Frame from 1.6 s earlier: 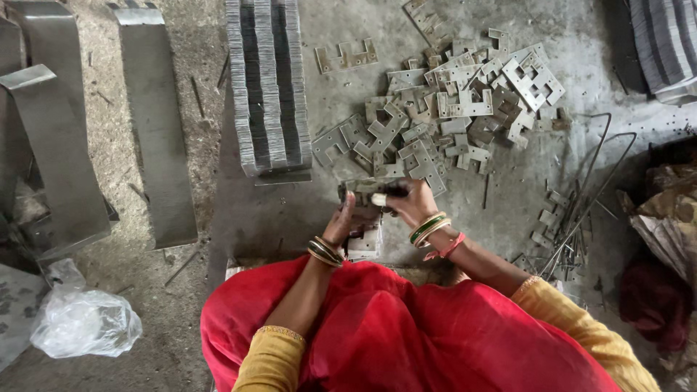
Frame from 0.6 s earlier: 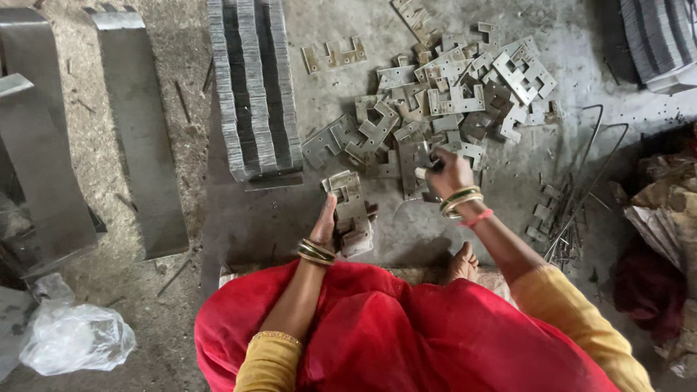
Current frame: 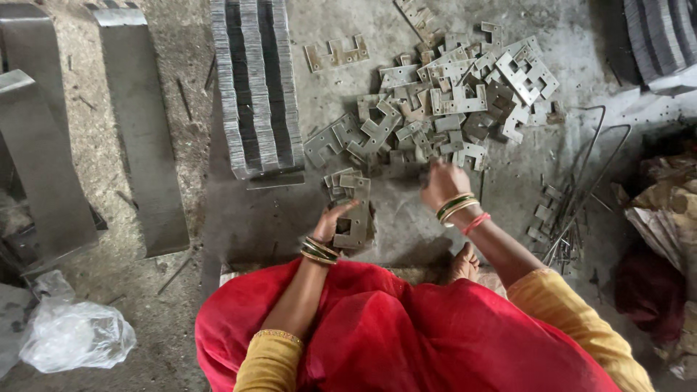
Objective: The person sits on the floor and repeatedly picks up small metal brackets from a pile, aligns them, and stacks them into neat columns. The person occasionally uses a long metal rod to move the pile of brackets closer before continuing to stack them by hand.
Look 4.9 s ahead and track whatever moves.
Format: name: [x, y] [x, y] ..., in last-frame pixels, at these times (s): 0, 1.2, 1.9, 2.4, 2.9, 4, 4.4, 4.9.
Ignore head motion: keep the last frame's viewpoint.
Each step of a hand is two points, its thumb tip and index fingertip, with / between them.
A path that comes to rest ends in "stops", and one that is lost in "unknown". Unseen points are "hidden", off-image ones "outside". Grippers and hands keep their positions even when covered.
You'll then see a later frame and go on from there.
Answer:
stack of E-shaped metal brackets: [350, 211] [355, 210] [350, 209] [348, 210] [335, 202] [325, 212] [378, 207] [443, 228]
left hand: [349, 204]/[360, 202] [339, 201]/[359, 198] [341, 200]/[348, 192] [340, 201]/[347, 196] [329, 196]/[345, 190] [328, 197]/[343, 189] [372, 210]/[372, 187] [392, 216]/[386, 199]
right hand: [431, 186]/[438, 170] [419, 163]/[433, 135] [401, 159]/[424, 147] [405, 170]/[399, 140] [393, 164]/[376, 151] [387, 204]/[376, 197] [403, 221]/[422, 176] [404, 232]/[417, 195]

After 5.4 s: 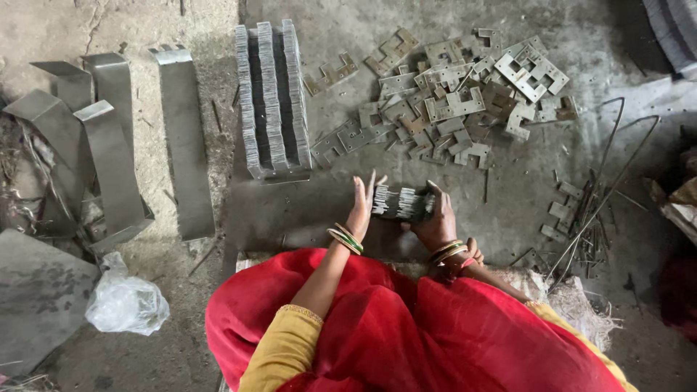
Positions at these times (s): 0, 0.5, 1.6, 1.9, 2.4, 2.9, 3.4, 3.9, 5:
stack of E-shaped metal brackets: [401, 204] [386, 220] [348, 185] [361, 175] [327, 169] stops
small bundle of metal brackets: hidden hidden hidden hidden [320, 169] [289, 165] stops
left hand: [366, 186]/[376, 178] [385, 191]/[376, 170] [269, 168]/[241, 116] [269, 163]/[220, 125] [268, 168]/[236, 152] [275, 176]/[268, 165] [269, 157]/[258, 147] [272, 157]/[260, 145] [273, 157]/[266, 146]
right hand: [402, 223]/[428, 180] [403, 226]/[408, 187] [399, 216]/[397, 187] [400, 209]/[398, 190] [341, 185]/[335, 157] [308, 178]/[296, 151] [312, 131]/[304, 121] [313, 150]/[315, 141] [318, 167]/[318, 150]

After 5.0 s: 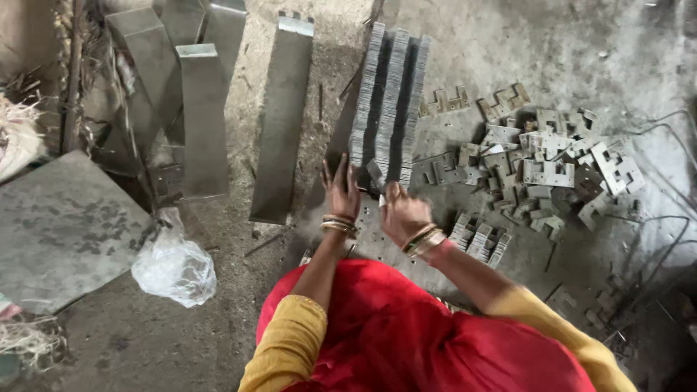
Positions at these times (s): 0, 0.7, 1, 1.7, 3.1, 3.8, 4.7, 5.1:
stack of E-shaped metal brackets: [479, 238] [479, 238] [479, 238] [479, 238] [474, 276] [474, 287] [456, 270] [415, 137]
long metal strip with bent end: [281, 120] [281, 120] [281, 120] [281, 120] [281, 132] [341, 80] [382, 118] [376, 110]
left hand: [351, 171]/[344, 156] [351, 174]/[341, 157] [353, 173]/[347, 157] [349, 172]/[344, 154] [274, 224]/[280, 208] [340, 208]/[348, 191] [369, 233]/[367, 223] [374, 225]/[367, 218]
right hand: [397, 200]/[407, 184] [444, 191]/[448, 187] [432, 192]/[442, 185] [389, 216]/[395, 181] [462, 270]/[472, 217] [457, 277]/[465, 233] [456, 274]/[458, 255] [415, 167]/[424, 139]

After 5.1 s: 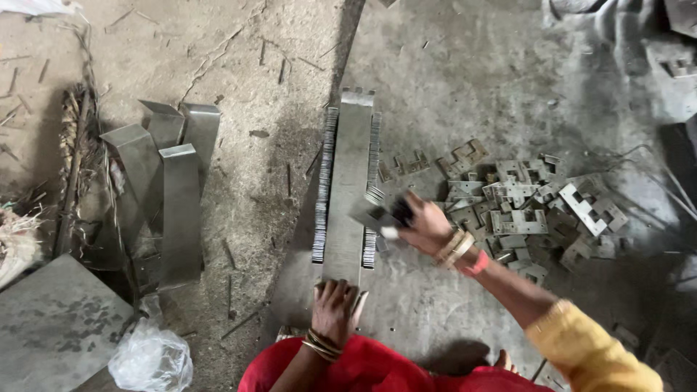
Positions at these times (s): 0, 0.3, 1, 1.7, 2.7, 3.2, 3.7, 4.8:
stack of E-shaped metal brackets: [381, 213] [344, 193] [336, 85] [355, 101] stops
long metal strip with bent end: [348, 191] [349, 207] [341, 182] [349, 189] [337, 194] stops
V-shaped bent metal rod: hidden hidden hidden [673, 323] [574, 308] [667, 336] [649, 313] [649, 313]
left hand: [364, 295]/[357, 289] [366, 289]/[356, 287] [365, 278]/[349, 278] [369, 284]/[357, 282] [398, 325]/[393, 319] [470, 304]/[462, 292] [493, 230]/[493, 204] [437, 267]/[426, 253]
right hand: [395, 233]/[399, 206] [360, 202]/[353, 176] [355, 95]/[360, 54] [625, 352]/[655, 354] [547, 357]/[571, 334] [630, 351]/[656, 341] [553, 250]/[556, 230] [525, 247]/[535, 247]

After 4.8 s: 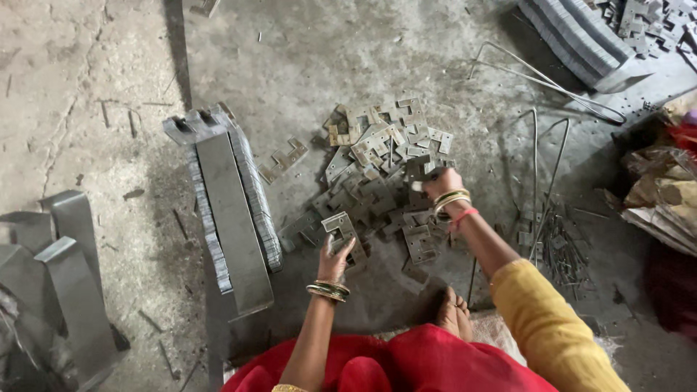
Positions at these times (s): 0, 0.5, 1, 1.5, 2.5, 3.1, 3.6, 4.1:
handful of E-shaped metal brackets: [343, 236] [353, 246] [342, 240] [331, 251] [350, 276] [346, 269] [341, 276] [336, 280]
left hand: [352, 240]/[342, 232] [351, 235]/[342, 224] [330, 229]/[330, 226] [301, 244]/[334, 235] [333, 263]/[349, 261] [328, 260]/[346, 263] [336, 268]/[350, 267] [328, 277]/[335, 275]
right hand: [422, 183]/[431, 179] [435, 170]/[434, 165] [396, 221]/[395, 199] [384, 208]/[384, 184] [408, 255]/[393, 236] [408, 251]/[396, 244] [427, 225]/[426, 213] [384, 199]/[360, 189]

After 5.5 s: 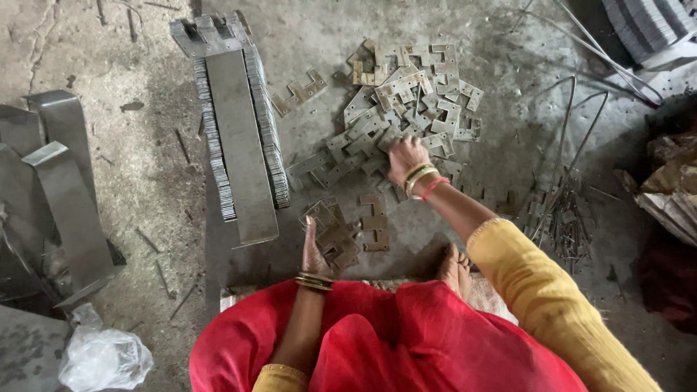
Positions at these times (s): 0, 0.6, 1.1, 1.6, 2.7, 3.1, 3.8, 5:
handful of E-shaped metal brackets: [331, 233] [334, 234] [347, 234] [358, 234] [357, 233] [365, 230] [365, 231] [359, 236]
E-shaped metal bracket: hidden hidden hidden hidden hidden hidden [479, 170] [409, 234]
left hand: [310, 220]/[340, 215] [324, 224]/[329, 223] [321, 216]/[345, 212] [333, 218]/[354, 218] [343, 222]/[359, 224] [347, 214]/[366, 216] [352, 212]/[372, 216] [343, 220]/[357, 218]
right hand: [399, 164]/[403, 145] [375, 165]/[387, 140] [417, 199]/[403, 177] [415, 208]/[396, 193] [444, 183]/[444, 158] [474, 198]/[468, 175] [489, 187]/[490, 174] [473, 229]/[476, 207]

